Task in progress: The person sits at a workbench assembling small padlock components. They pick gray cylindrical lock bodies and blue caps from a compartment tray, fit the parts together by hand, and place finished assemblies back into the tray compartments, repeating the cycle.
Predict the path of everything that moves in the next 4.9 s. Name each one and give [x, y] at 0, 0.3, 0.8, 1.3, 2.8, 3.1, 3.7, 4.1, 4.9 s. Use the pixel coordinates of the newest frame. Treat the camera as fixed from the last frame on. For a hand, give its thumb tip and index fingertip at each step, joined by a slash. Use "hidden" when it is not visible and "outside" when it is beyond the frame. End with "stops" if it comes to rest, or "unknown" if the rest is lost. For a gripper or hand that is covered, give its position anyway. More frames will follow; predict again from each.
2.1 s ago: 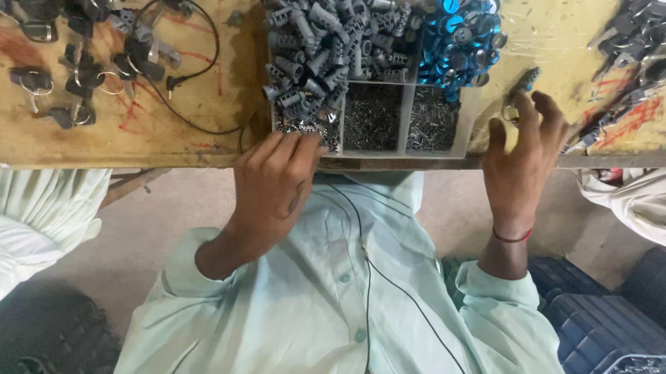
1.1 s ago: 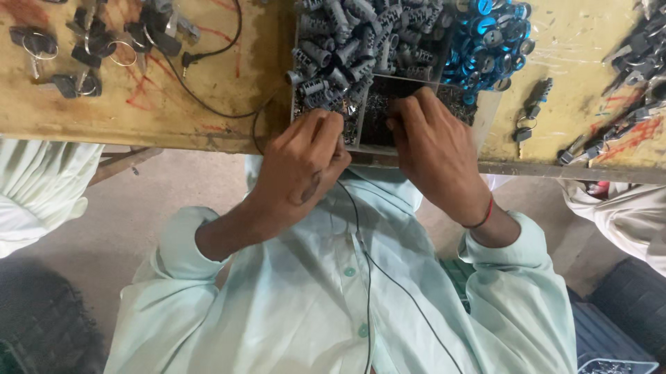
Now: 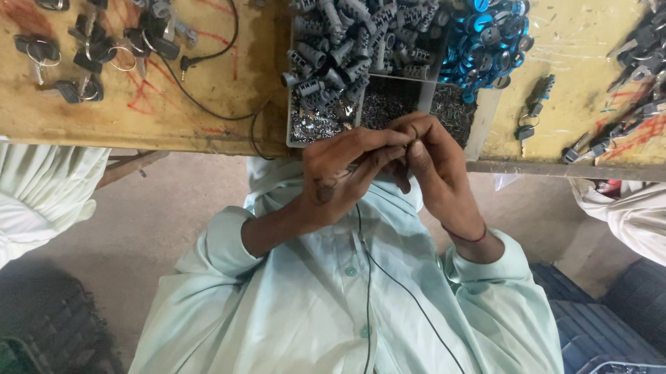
left hand: [397, 150]/[400, 133] [390, 155]/[393, 145] [391, 152]/[392, 144] [393, 156]/[399, 148] [396, 161]/[400, 153] [393, 164]/[394, 149] [393, 168]/[396, 158] [389, 176]/[392, 160] [403, 169]/[409, 162]
right hand: [416, 144]/[400, 141] [404, 141]/[397, 116] [451, 125]/[459, 121] [413, 158]/[420, 154] [421, 150]/[434, 147] [414, 154]/[426, 145] [411, 167]/[423, 160] [399, 172]/[411, 164] [429, 52]/[436, 29]

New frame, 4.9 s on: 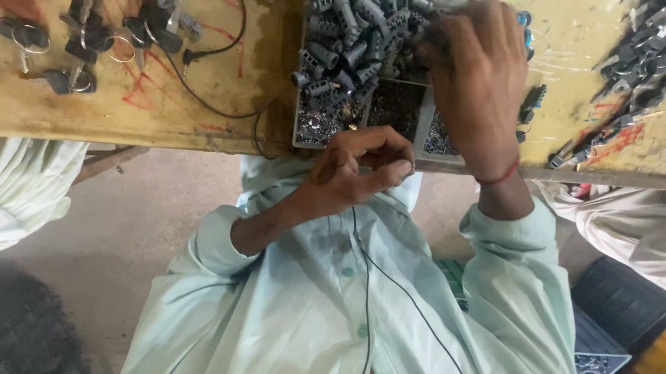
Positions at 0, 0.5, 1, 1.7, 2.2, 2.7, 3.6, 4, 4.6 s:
black keys on a ring with a blue-capped lock cylinder: [529, 112] [529, 112] [529, 112] [529, 112] [529, 112] [529, 112] [480, 161] [428, 149] hidden
gray lock cylinder: hidden [406, 160] [406, 162] [405, 177] [409, 176] [402, 180] [402, 181] [386, 167] hidden
blue metal cap: hidden hidden hidden [460, 103] [480, 144] [408, 179] [414, 183] [403, 169] hidden
left hand: [403, 170]/[407, 164] [400, 172]/[391, 169] [402, 171]/[406, 147] [401, 186]/[404, 178] [396, 187]/[412, 178] [393, 196]/[405, 183] [406, 187]/[418, 164] [394, 181]/[404, 153] [335, 141]/[327, 139]
right hand: [431, 57]/[439, 36] [419, 158]/[422, 150] [400, 170]/[419, 146] [462, 116]/[470, 100] [476, 142]/[475, 134] [416, 183]/[426, 164] [466, 173]/[502, 166] [384, 203]/[433, 168] [413, 136]/[420, 106]

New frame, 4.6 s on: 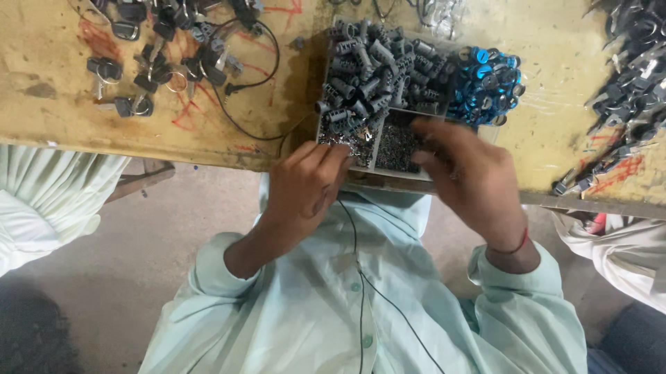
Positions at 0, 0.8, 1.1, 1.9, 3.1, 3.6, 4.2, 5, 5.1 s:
left hand: [349, 166]/[342, 164] [364, 165]/[365, 155] [393, 172]/[394, 159] [394, 190]/[413, 178] [395, 188]/[395, 182] [398, 187]/[398, 181] [400, 209]/[405, 202] [399, 210]/[404, 204] [397, 213]/[404, 209]
right hand: [421, 162]/[426, 135] [402, 162]/[408, 155] [415, 176]/[414, 175] [416, 190]/[415, 189] [447, 167]/[458, 163] [459, 160]/[464, 156] [419, 211]/[421, 211] [409, 213]/[418, 205] [405, 218]/[416, 209]

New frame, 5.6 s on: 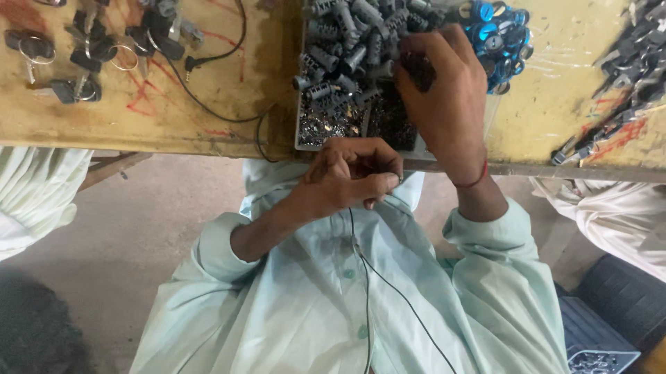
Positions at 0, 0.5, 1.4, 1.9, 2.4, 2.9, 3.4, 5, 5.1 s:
gray lock cylinder: [414, 64] [418, 159] [387, 189] [403, 219] [419, 164] [410, 157] [407, 157] [402, 160] [407, 168]
blue metal cap: hidden hidden hidden hidden hidden [496, 54] [456, 141] [401, 166] [406, 172]
gray lock cylinder: hidden [247, 29] [247, 29] [301, 18] hidden hidden hidden hidden hidden
left hand: [395, 181]/[396, 181] [397, 173]/[397, 169] [396, 203]/[395, 190] [400, 236]/[411, 226] [410, 181]/[421, 173] [398, 167]/[412, 158] [391, 172]/[407, 165] [391, 170]/[413, 152] [394, 176]/[416, 157]
right hand: [398, 63]/[410, 42] [408, 172]/[414, 143] [414, 115]/[411, 101] [336, 40]/[332, 17] [544, 84]/[543, 66] [511, 76]/[509, 60] [456, 149]/[469, 131] [600, 105]/[612, 90] [521, 142]/[529, 125]

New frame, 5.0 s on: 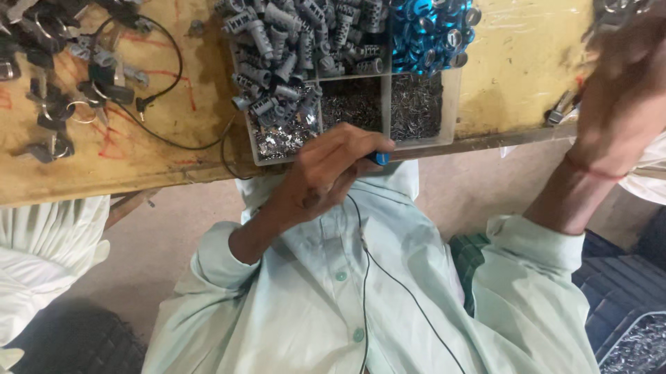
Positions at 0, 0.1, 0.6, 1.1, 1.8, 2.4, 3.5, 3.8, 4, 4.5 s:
gray lock cylinder: [371, 156] [378, 163] [370, 186] [379, 183] [500, 55] [496, 58] stops
blue metal cap: [382, 158] [388, 164] [382, 185] [389, 184] [441, 128] [496, 70] stops
black keys on a ring: hidden [499, 139] [397, 181] [438, 182] [497, 88] [494, 96] stops
left hand: [371, 164]/[384, 144] [375, 170]/[388, 149] [372, 185]/[381, 167] [375, 189]/[387, 169] [326, 158]/[320, 148] [301, 152]/[304, 143] [311, 152]/[301, 148] [352, 162]/[346, 149] [364, 162]/[366, 148] [344, 135]/[346, 124]
right hand: [593, 51]/[604, 31] [505, 110]/[508, 92] [405, 184]/[388, 147] [433, 173]/[430, 132] [488, 97]/[512, 58] [371, 128]/[374, 117] [376, 122]/[377, 114] [382, 146]/[377, 146] [389, 157]/[384, 152] [383, 117]/[385, 114]

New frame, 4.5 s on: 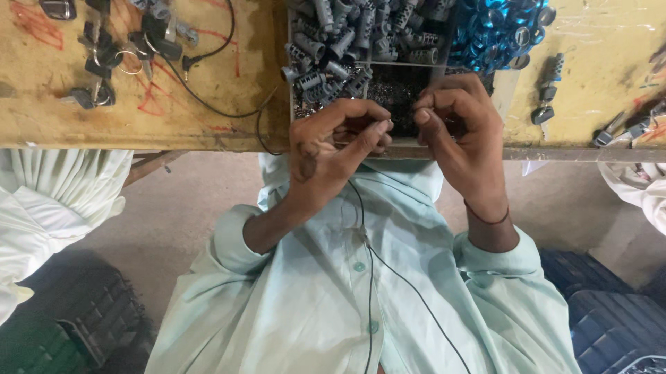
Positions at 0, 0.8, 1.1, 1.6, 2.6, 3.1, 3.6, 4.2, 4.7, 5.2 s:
left hand: [380, 125]/[384, 114] [386, 137]/[389, 122] [399, 133]/[402, 119] [400, 135]/[404, 113] [394, 143]/[402, 125] [395, 154]/[399, 142] [391, 149]/[392, 140] [394, 150]/[393, 141] [399, 148]/[406, 140] [401, 161]/[406, 150]
right hand: [421, 112]/[424, 110] [431, 115]/[431, 113] [431, 116]/[433, 119] [423, 120]/[417, 127] [412, 146]/[416, 136] [434, 139]/[443, 128] [453, 120]/[465, 114] [482, 107]/[482, 106] [415, 154]/[423, 144] [422, 157]/[428, 147]

